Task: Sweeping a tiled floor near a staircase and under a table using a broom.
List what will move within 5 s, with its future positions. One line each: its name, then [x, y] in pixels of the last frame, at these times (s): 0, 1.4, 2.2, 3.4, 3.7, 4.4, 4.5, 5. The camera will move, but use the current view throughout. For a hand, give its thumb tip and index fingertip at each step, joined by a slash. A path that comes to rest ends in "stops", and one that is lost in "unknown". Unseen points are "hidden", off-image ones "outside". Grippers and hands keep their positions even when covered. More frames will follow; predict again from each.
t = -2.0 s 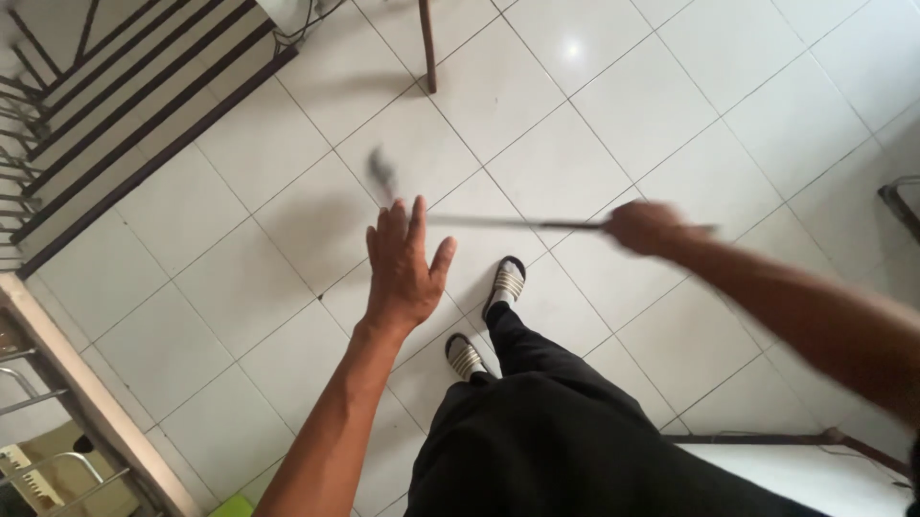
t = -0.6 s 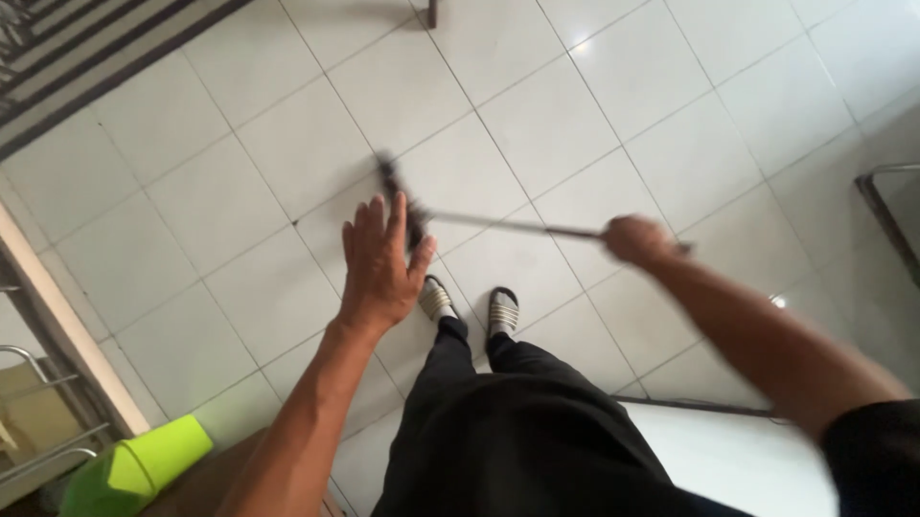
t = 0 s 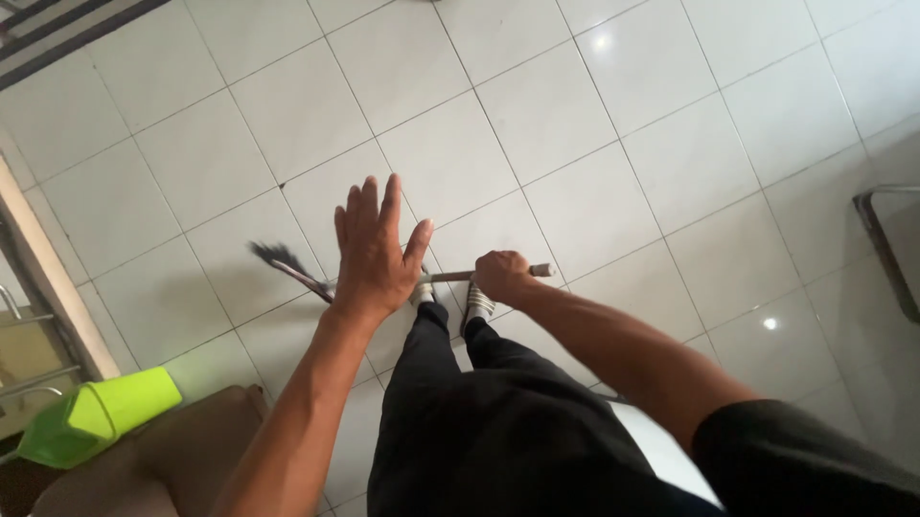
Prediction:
long-handled broom with black bristles: [431, 279] [483, 304] [432, 310] [358, 442] [398, 362] [398, 386] [404, 367] [395, 376]
left hand: [429, 225]/[392, 176] [294, 465]/[246, 429] outside/[172, 492] [225, 508]/[177, 482] [248, 487]/[196, 470] [317, 466]/[265, 477] [318, 484]/[270, 498] outside
right hand: [485, 275]/[504, 277] [570, 330]/[599, 331] [506, 308]/[535, 307] [427, 404]/[433, 397] [463, 317]/[477, 304] [417, 347]/[429, 328] [431, 309]/[440, 295] [413, 313]/[422, 289]

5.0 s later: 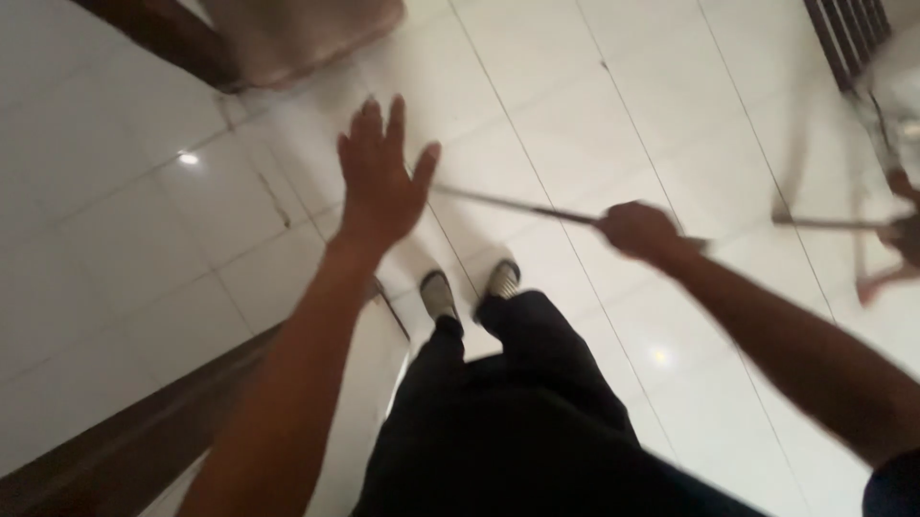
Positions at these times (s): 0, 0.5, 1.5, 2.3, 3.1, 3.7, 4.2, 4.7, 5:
long-handled broom with black bristles: [510, 204] [480, 185] [485, 175] [538, 207] [551, 267] [582, 319] [613, 333] [497, 355] [561, 336]
left hand: [435, 148]/[395, 99] [401, 174]/[355, 135] [400, 160]/[357, 120] [550, 206]/[529, 146] [644, 293]/[631, 231] [666, 342]/[651, 281] [600, 360]/[585, 303] [569, 367]/[546, 313] [575, 376]/[550, 319]
right hand: [595, 225]/[612, 232] [562, 203]/[579, 211] [568, 224]/[580, 230] [593, 262]/[591, 254] [569, 281]/[571, 284] [644, 383]/[654, 386] [697, 413]/[692, 407] [531, 385]/[539, 384] [629, 396]/[640, 398]

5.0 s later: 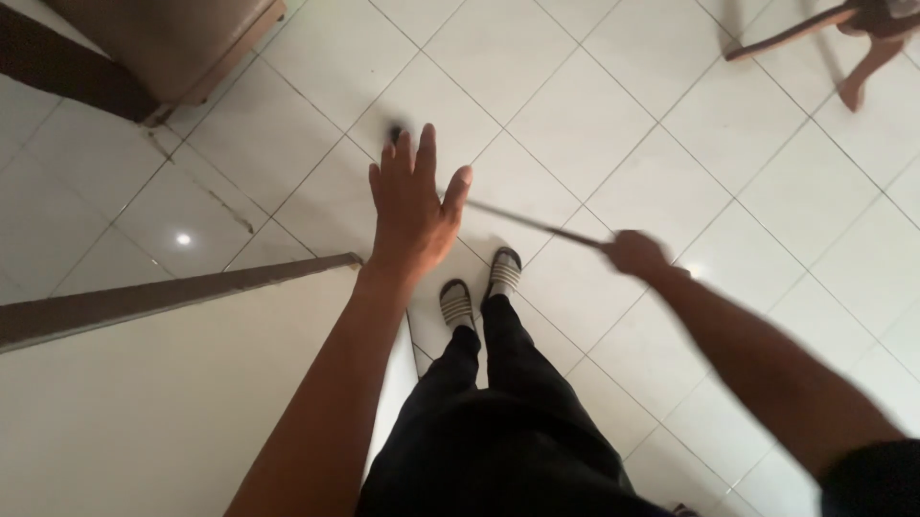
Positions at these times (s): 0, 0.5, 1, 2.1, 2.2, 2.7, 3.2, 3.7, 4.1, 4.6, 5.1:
long-handled broom with black bristles: [517, 218] [480, 260] [645, 254] [568, 321] [564, 321] [707, 282] [596, 273] [692, 254] [574, 205] [655, 184] [657, 167]
left hand: [469, 175]/[426, 129] [516, 193]/[480, 140] [588, 227]/[544, 179] [706, 274]/[669, 216] [699, 285]/[662, 228] [730, 283]/[697, 224] [724, 272]/[689, 217] [785, 228]/[761, 161] [729, 123]/[707, 51] [759, 40]/outside [794, 35]/outside
right hand: [603, 249]/[617, 250] [543, 281]/[558, 286] [736, 287]/[754, 296] [636, 346]/[644, 347] [610, 328]/[613, 323] [793, 334]/[809, 346] [655, 303]/[660, 302] [773, 301]/[778, 307] [618, 225]/[622, 224] [741, 250]/[741, 257] [721, 227]/[720, 234]

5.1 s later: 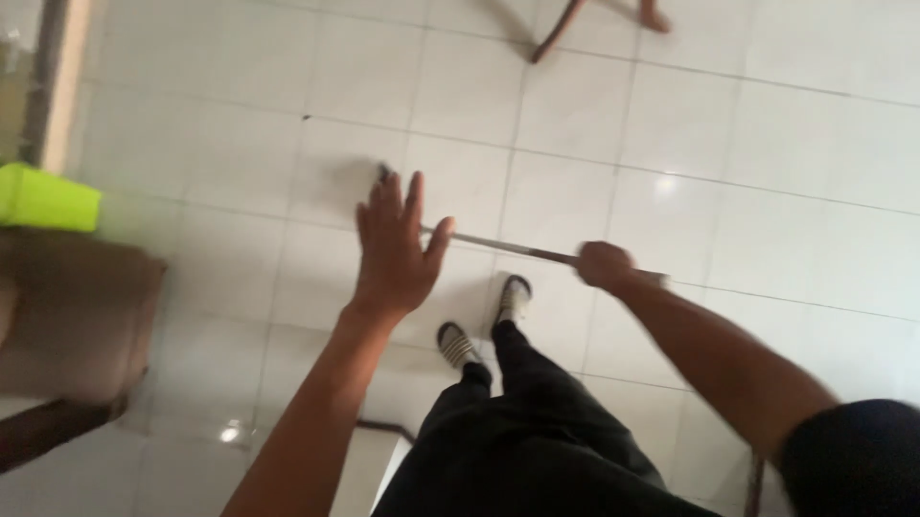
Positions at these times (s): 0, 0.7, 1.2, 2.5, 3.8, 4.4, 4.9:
long-handled broom with black bristles: [500, 246] [471, 236] [584, 189] [425, 114] [621, 79] [571, 64] outside
left hand: [451, 225]/[415, 174] [502, 166]/[466, 119] [486, 116]/[452, 71] outside outside outside outside
right hand: [579, 266]/[585, 268] [511, 243]/[516, 241] [670, 219]/[682, 227] [462, 134]/[476, 139] [678, 129]/[690, 149] [617, 114]/[620, 130] [498, 2]/[510, 19]

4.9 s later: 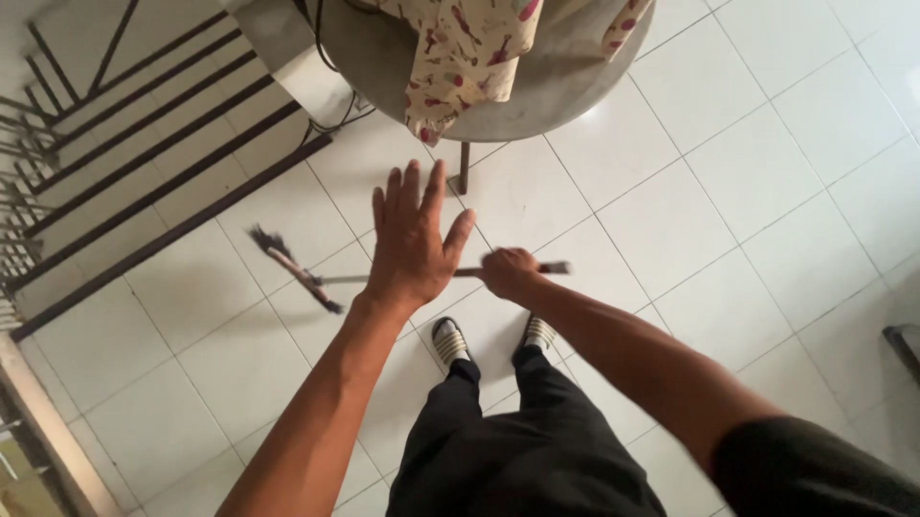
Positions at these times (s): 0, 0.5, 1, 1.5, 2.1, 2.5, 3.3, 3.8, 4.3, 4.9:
long-handled broom with black bristles: [417, 274] [508, 190] [454, 206] [488, 245] [677, 226] [590, 283] [645, 257] [701, 232] [605, 294] [819, 177]
left hand: [472, 215]/[438, 161] [450, 216]/[413, 167] [428, 212]/[393, 163] [474, 204]/[442, 147] [627, 199]/[592, 145] [712, 203]/[675, 150] [705, 201]/[666, 149] [658, 227]/[621, 176] [710, 225]/[678, 171] [861, 177]/[817, 132]
right hand: [477, 277]/[493, 276] [573, 237]/[584, 244] [518, 225]/[527, 228] [558, 273]/[567, 278] [769, 245]/[785, 257] [655, 280]/[663, 280] [737, 270]/[747, 272] [787, 243]/[795, 245] [673, 295]/[680, 299] [906, 192]/[915, 196]

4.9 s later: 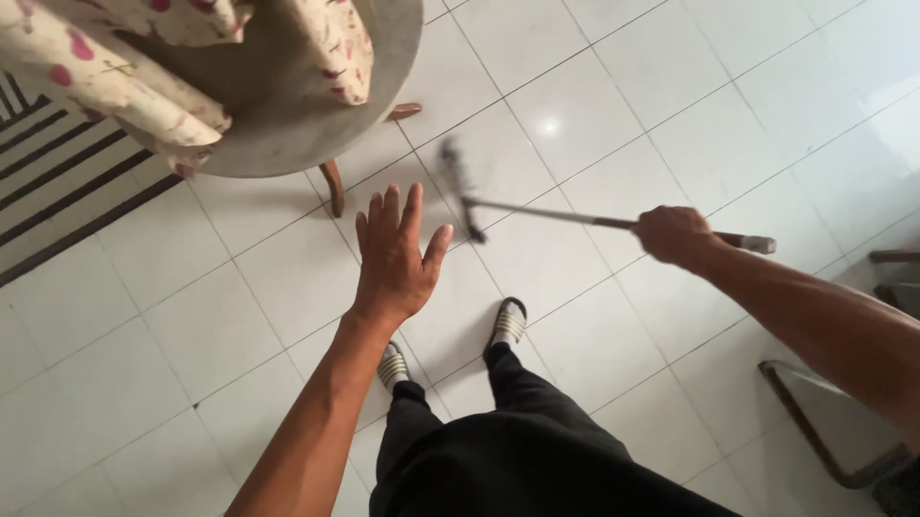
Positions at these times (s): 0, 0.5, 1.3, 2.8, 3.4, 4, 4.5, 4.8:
long-handled broom with black bristles: [568, 217] [516, 293] [482, 363] [580, 295] [670, 219] [603, 457] [684, 321] [626, 451]
left hand: [448, 231]/[414, 186] [473, 235]/[432, 191] [483, 358]/[438, 316] [667, 272]/[612, 238] [670, 337]/[611, 309] [711, 458]/[648, 434] [737, 495]/[673, 462] [745, 472]/[683, 442]
right hand: [635, 234]/[650, 238] [577, 285]/[585, 280] [541, 348]/[547, 342] [679, 276]/[666, 272] [769, 199]/[780, 193] [652, 412]/[651, 404] [779, 313]/[787, 306] [677, 417]/[682, 409]

